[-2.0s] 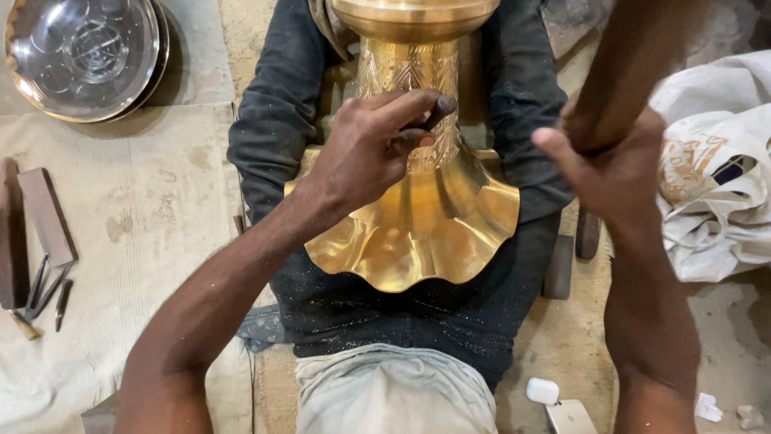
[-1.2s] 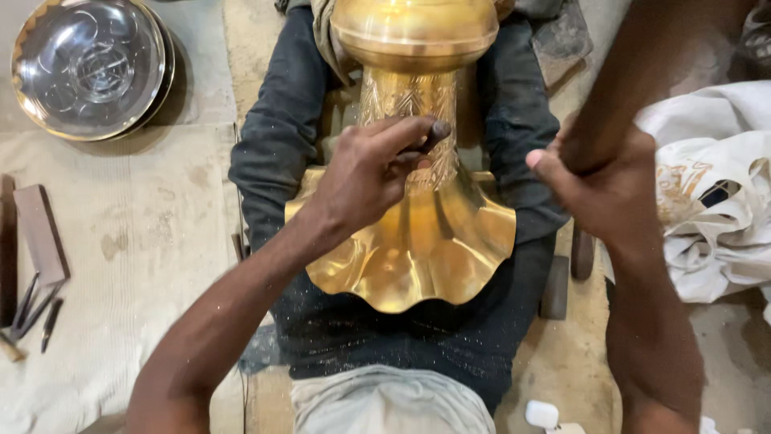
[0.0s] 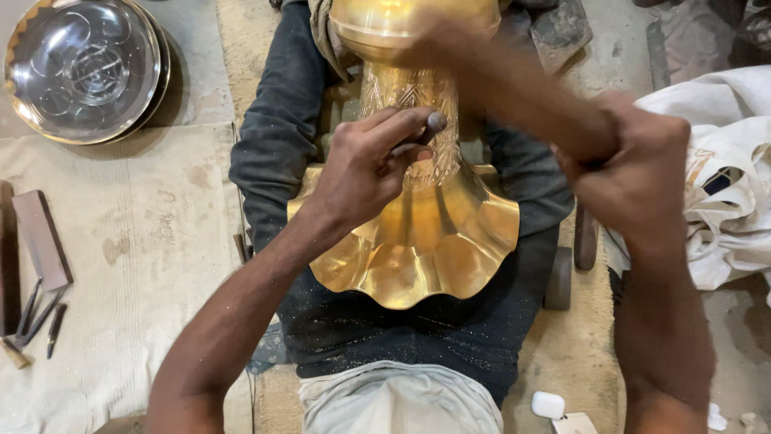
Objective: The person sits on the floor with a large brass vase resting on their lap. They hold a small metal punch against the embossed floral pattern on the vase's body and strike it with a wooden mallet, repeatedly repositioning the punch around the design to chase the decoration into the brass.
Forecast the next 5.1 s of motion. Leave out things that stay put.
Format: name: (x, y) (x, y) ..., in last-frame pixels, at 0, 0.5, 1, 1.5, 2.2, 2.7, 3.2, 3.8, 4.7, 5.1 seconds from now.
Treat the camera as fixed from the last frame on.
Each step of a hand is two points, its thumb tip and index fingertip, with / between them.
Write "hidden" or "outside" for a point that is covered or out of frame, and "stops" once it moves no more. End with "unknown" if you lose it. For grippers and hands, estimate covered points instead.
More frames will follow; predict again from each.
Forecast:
small metal punch: (425, 131) (424, 131) (425, 128) (427, 128) (423, 127) (419, 131) (410, 129) (410, 126) (398, 133) (396, 126)
wooden mallet stick: (518, 94) (510, 96) (519, 95) (524, 97) (501, 95) (489, 102) (482, 98) (521, 100) (466, 104) (543, 115)
left hand: (428, 148)/(436, 119) (427, 148)/(433, 118) (426, 142)/(435, 110) (428, 143)/(438, 107) (427, 143)/(431, 112) (424, 144)/(425, 120) (423, 136)/(426, 111) (422, 141)/(418, 116) (412, 142)/(405, 114) (414, 147)/(405, 113)
right hand: (558, 143)/(574, 120) (559, 135)/(578, 130) (572, 127)/(589, 122) (579, 133)/(596, 130) (589, 133)/(589, 116) (561, 133)/(568, 110) (577, 138)/(580, 99) (585, 152)/(587, 111) (554, 149)/(570, 126) (560, 158)/(568, 127)

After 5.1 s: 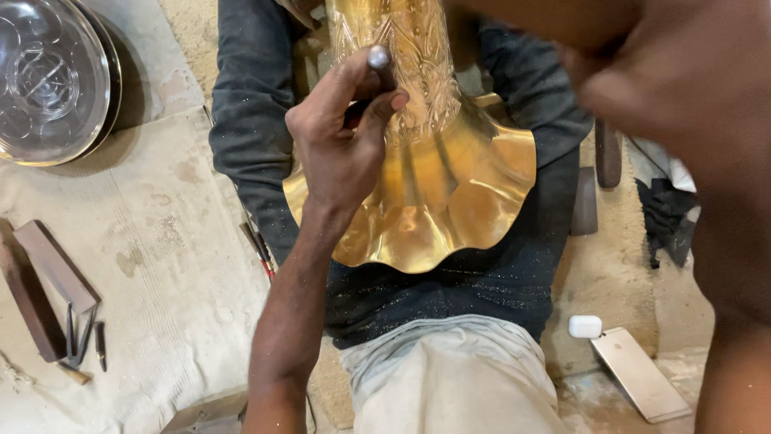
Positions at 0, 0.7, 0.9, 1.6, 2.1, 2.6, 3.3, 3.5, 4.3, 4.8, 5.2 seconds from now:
small metal punch: (379, 72) (377, 78) (375, 77) (373, 87) (371, 81) (368, 81) (367, 82) (367, 87) (365, 85) (364, 83) (363, 91)
wooden mallet stick: (554, 18) (436, 21) (437, 18) (425, 33) (421, 26) (403, 24) (413, 27) (419, 36) (390, 21) (389, 23) (425, 37)
left hand: (405, 93)/(387, 54) (399, 91)/(385, 58) (399, 90)/(382, 63) (395, 92)/(379, 60) (398, 95)/(379, 62) (397, 95)/(380, 68) (391, 96)/(376, 62) (386, 99)/(369, 59) (386, 99)/(374, 73) (383, 98)/(370, 62) (381, 100)/(371, 75)
right hand: (580, 69)/(588, 27) (575, 69)/(586, 39) (566, 71)/(571, 33) (555, 66)/(581, 52) (566, 75)/(584, 57) (564, 89)/(570, 71) (570, 89)/(587, 73) (573, 82)/(582, 55) (565, 98)/(566, 86) (565, 75)/(585, 66) (565, 76)/(579, 37)

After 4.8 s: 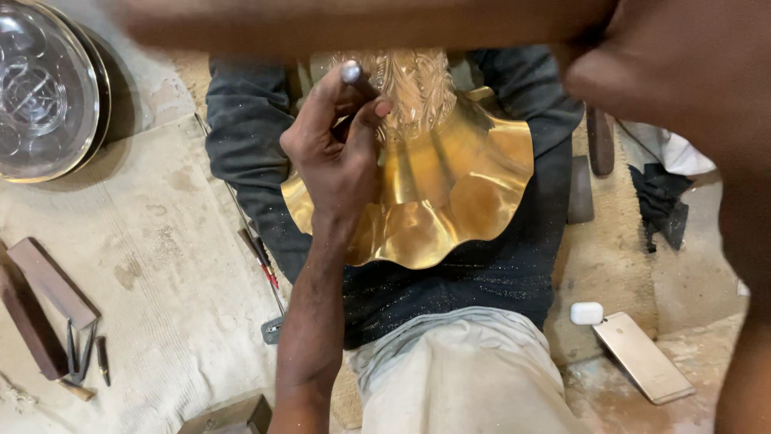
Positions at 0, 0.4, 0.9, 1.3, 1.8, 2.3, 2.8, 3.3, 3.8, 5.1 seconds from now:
small metal punch: (358, 82) (357, 91) (355, 95) (357, 90) (351, 89) (354, 92) (350, 97) (348, 99) (347, 106) (366, 61)
wooden mallet stick: (379, 22) (416, 33) (411, 30) (374, 7) (378, 10) (371, 3) (413, 40) (418, 39) (412, 46) (632, 36)
left hand: (377, 96)/(363, 61) (375, 99)/(364, 74) (370, 101)/(358, 69) (371, 103)/(357, 69) (370, 103)/(356, 72) (370, 104)/(360, 79) (373, 105)/(353, 79) (367, 105)/(357, 88) (366, 107)/(350, 76) (380, 77)/(373, 24)
right hand: (557, 65)/(576, 55) (556, 66)/(569, 27) (568, 54)/(576, 25) (561, 61)/(554, 4) (540, 56)/outside (558, 56)/outside (554, 53)/(550, 10) (558, 49)/outside (556, 72)/(546, 12) (614, 128)/(687, 71)

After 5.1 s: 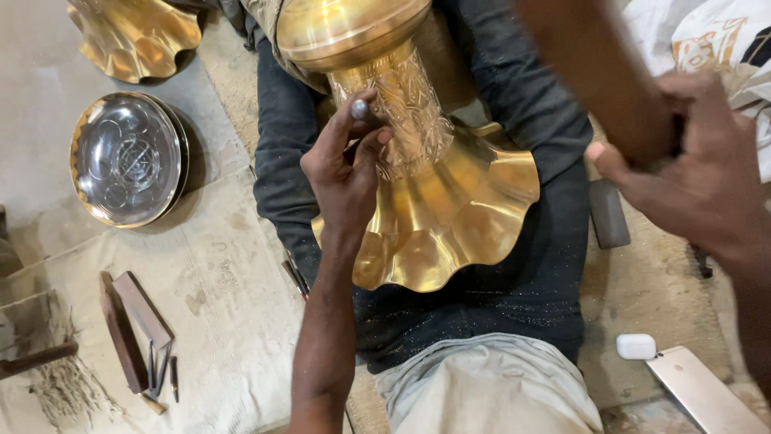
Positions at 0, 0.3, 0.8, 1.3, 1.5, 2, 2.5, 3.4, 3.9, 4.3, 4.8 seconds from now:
small metal punch: (365, 117) (366, 121) (362, 129) (361, 136) (359, 140) (357, 145) (356, 144) (354, 149) (352, 166) (464, 193) (459, 198)
wooden mallet stick: (596, 72) (466, 71) (463, 92) (407, 95) (416, 102) (435, 110) (410, 105) (434, 114) (405, 132) (559, 23) (488, 67)
left hand: (379, 128)/(367, 90) (375, 131)/(370, 98) (372, 134)/(358, 109) (368, 139)/(362, 116) (365, 141)/(352, 108) (368, 142)/(360, 118) (362, 149)/(361, 124) (366, 149)/(365, 138) (376, 173)/(364, 161) (425, 276)/(412, 237) (462, 330)/(457, 287)
right hand: (597, 153)/(653, 97) (572, 143)/(559, 58) (581, 118)/(520, 39) (545, 146)/(489, 64) (527, 158)/(474, 68) (514, 156)/(456, 78) (520, 148)/(453, 81) (539, 145)/(460, 89) (500, 173)/(462, 84) (466, 166)/(488, 137) (456, 173)/(486, 137)

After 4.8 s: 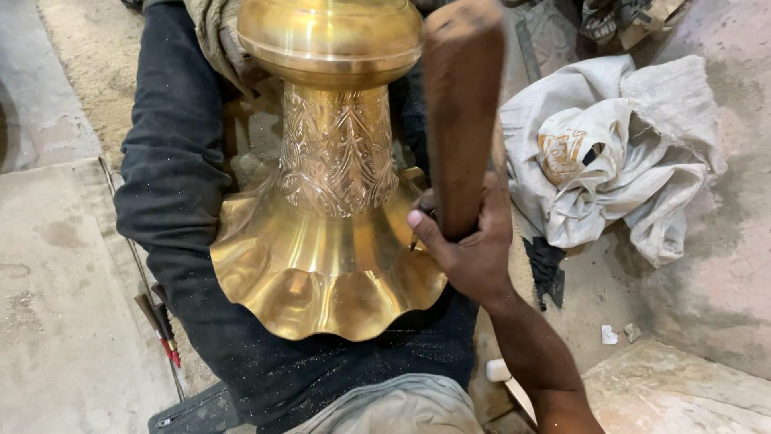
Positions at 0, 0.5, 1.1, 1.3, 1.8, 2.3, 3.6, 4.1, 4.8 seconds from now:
small metal punch: (416, 239) (412, 234) (411, 229) (412, 223) (375, 186) (330, 141) (396, 159) (388, 164) (378, 153)
wooden mallet stick: (461, 121) (421, 151) (416, 156) (417, 151) (323, 184) (515, 174) (506, 173) (468, 178) (493, 160)
left hand: (453, 387)/(454, 340) (430, 402)/(434, 347) (379, 368)/(379, 315) (339, 342)/(327, 281) (375, 272)/(381, 254) (363, 173)/(346, 144) (399, 177)/(404, 148) (395, 174)/(394, 153) (380, 169)/(385, 142)
right hand: (415, 213)/(448, 183) (402, 223)/(431, 196) (402, 224)/(431, 195) (403, 224)/(431, 196) (407, 276)/(444, 219) (501, 236)/(538, 199) (528, 220)/(544, 186) (532, 228)/(542, 195) (531, 220)/(551, 169)

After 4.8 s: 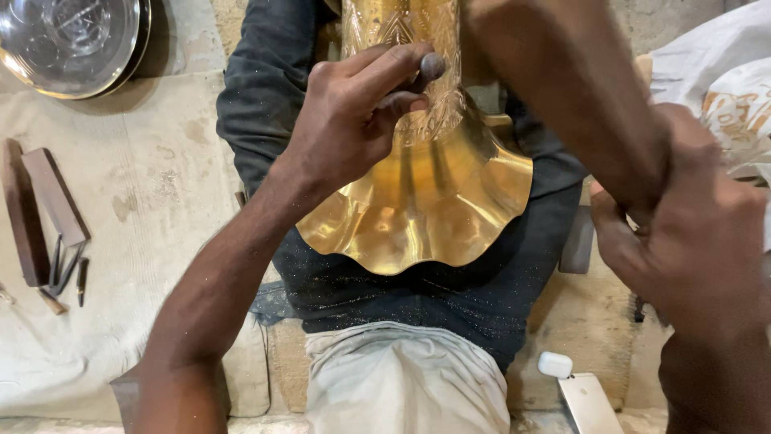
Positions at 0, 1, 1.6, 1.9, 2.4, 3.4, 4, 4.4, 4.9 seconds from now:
large brass vase with fluted rim: (407, 108) (407, 108) (407, 108) (407, 108) (415, 100) (399, 86) (377, 91) (359, 90) (359, 90)
small metal punch: (424, 76) (405, 68) (288, 15) (188, 140) (365, 258) (226, 145) (196, 101) (309, 24) (386, 33)
wooden mallet stick: (578, 102) (595, 80) (659, 75) hidden hidden hidden hidden hidden (699, 155)
left hand: (426, 97)/(432, 63) (411, 84)/(411, 48) (306, 33)/(295, 17) (219, 144)/(218, 131) (369, 244)/(365, 240) (237, 147)/(242, 141) (223, 113)/(211, 95) (333, 67)/(334, 29) (391, 56)/(385, 10)
right hand: (612, 192)/(663, 123) (627, 176)/(648, 121) (624, 167)/(679, 110) (592, 207)/(616, 188) (547, 180)/(498, 162) (425, 249)/(446, 209) (590, 232)/(578, 248) (532, 220)/(528, 234) (622, 192)/(636, 189)

